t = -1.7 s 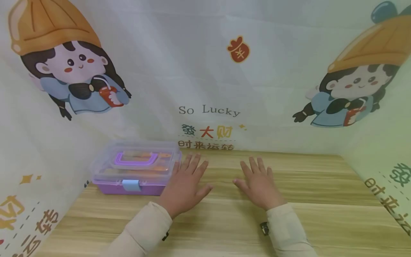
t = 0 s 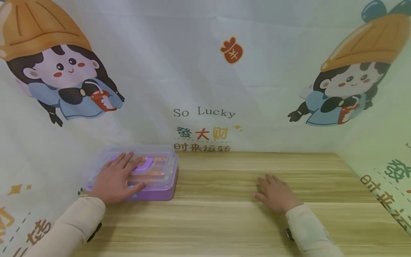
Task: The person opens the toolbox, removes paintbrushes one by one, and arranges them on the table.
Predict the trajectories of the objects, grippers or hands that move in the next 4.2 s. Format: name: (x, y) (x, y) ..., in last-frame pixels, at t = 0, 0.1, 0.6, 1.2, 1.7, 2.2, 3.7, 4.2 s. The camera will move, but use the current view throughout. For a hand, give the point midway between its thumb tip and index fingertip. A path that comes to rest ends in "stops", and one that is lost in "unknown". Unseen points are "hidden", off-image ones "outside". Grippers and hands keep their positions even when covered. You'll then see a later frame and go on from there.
purple toolbox with clear lid: (132, 174) (133, 174) (132, 174) (133, 174) (137, 174) (143, 174) (181, 176) (199, 179)
left hand: (144, 167) (144, 167) (144, 167) (145, 168) (150, 168) (156, 168) (192, 170) (210, 173)
right hand: (247, 182) (250, 184) (255, 189) stops

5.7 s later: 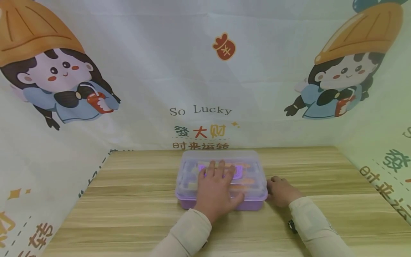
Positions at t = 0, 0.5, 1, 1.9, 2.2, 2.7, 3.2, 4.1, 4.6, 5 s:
left hand: (231, 175) (232, 175) (231, 175) (213, 186) (214, 187) stops
right hand: (253, 185) (260, 177) (241, 164) (227, 172) (222, 183) (222, 187) stops

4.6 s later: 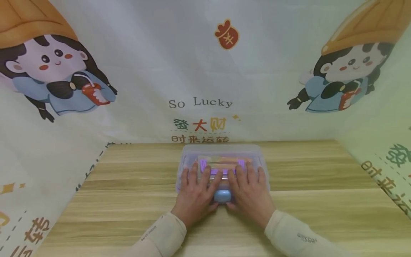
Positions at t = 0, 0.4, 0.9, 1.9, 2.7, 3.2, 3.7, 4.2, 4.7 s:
purple toolbox with clear lid: (223, 177) (223, 177) (223, 178) (223, 178) (223, 180) (224, 184) (225, 188) (227, 187) (228, 185)
left hand: (214, 183) (215, 184) (215, 183) (209, 184) (207, 182) (209, 174) (207, 177) (209, 178) (212, 184)
right hand: (221, 182) (221, 183) (221, 183) (226, 181) (232, 179) (235, 169) (238, 160) (239, 144) (237, 131)

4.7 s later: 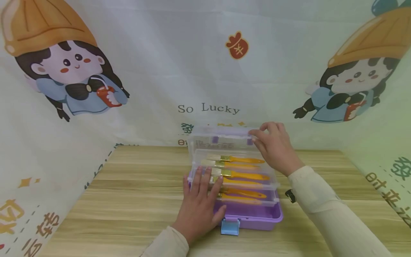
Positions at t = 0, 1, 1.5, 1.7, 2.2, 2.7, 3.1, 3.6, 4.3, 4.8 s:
orange-handled paintbrush: (238, 192) (238, 192) (238, 192) (238, 192) (238, 192) (238, 192) (238, 192) (232, 173) (232, 170) (234, 169)
right hand: (243, 137) (235, 130) (244, 131) (245, 132) (243, 139) (228, 155) (220, 168) (221, 168) stops

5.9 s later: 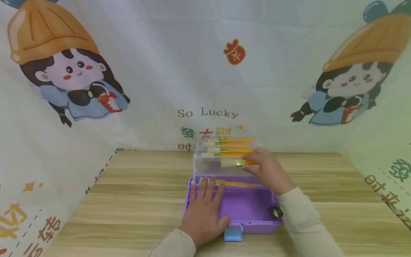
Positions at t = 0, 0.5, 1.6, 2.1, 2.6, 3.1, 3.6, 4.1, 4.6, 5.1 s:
orange-handled paintbrush: (246, 162) (263, 161) (299, 170) (298, 174) (297, 176) (302, 178) stops
right hand: (234, 161) (252, 159) (283, 169) (285, 173) (286, 175) (285, 158) (249, 159) (225, 168) (217, 173) (217, 174)

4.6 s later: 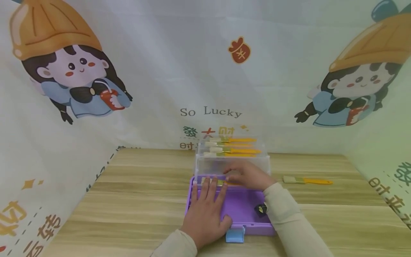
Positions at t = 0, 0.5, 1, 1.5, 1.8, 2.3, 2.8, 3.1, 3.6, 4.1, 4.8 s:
orange-handled paintbrush: (228, 183) (229, 179) (229, 178) (229, 175) (230, 173) (234, 169) (243, 167) (254, 166) (276, 169) (301, 176) (307, 186)
right hand: (219, 173) (219, 174) (219, 176) (219, 173) (219, 171) (224, 168) (232, 164) (242, 163) (263, 166) (285, 173) (292, 183)

